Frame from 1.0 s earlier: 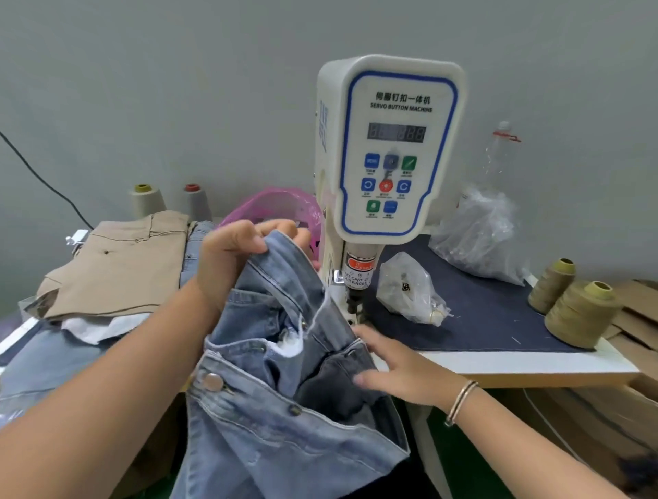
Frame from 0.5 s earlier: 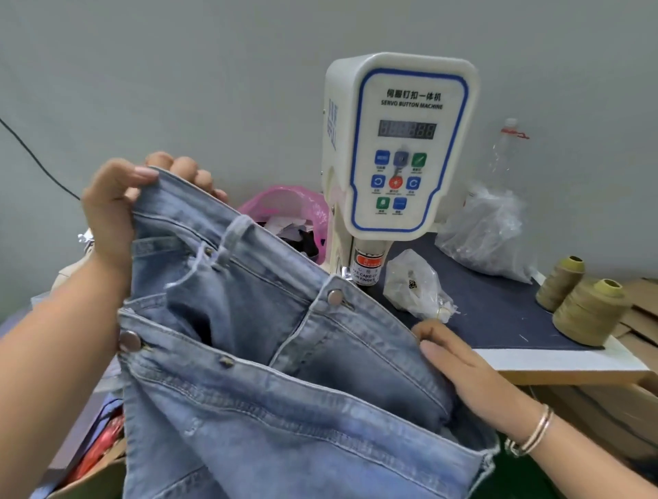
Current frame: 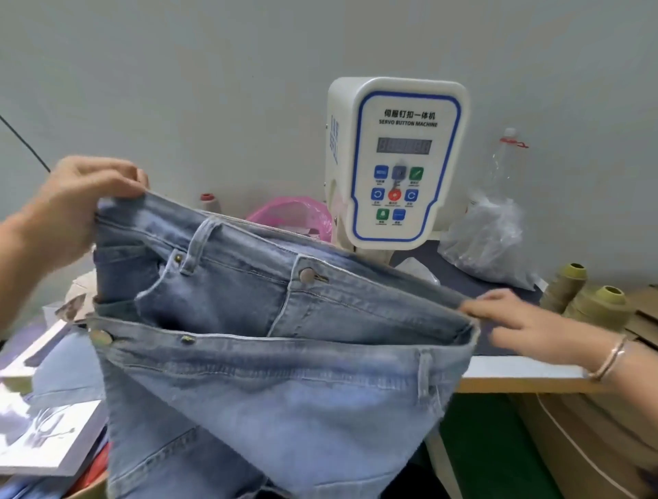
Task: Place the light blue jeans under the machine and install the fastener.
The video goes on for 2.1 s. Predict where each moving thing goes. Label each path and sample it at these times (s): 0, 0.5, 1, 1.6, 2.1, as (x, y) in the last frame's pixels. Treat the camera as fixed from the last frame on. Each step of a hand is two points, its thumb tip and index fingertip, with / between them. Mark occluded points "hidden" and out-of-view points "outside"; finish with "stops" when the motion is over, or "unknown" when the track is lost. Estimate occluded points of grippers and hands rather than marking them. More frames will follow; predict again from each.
light blue denim jeans shorts: (267, 360) (327, 361) (324, 399) (213, 351) (207, 355)
left hand: (143, 200)/(128, 218) (217, 266)/(188, 271) (320, 278)/(321, 291) (162, 236)/(235, 193) (131, 310)/(168, 269)
right hand: (477, 335)/(445, 331) (463, 279)/(499, 273) (338, 309)/(334, 326) (299, 361)/(330, 251) (248, 256)/(223, 258)

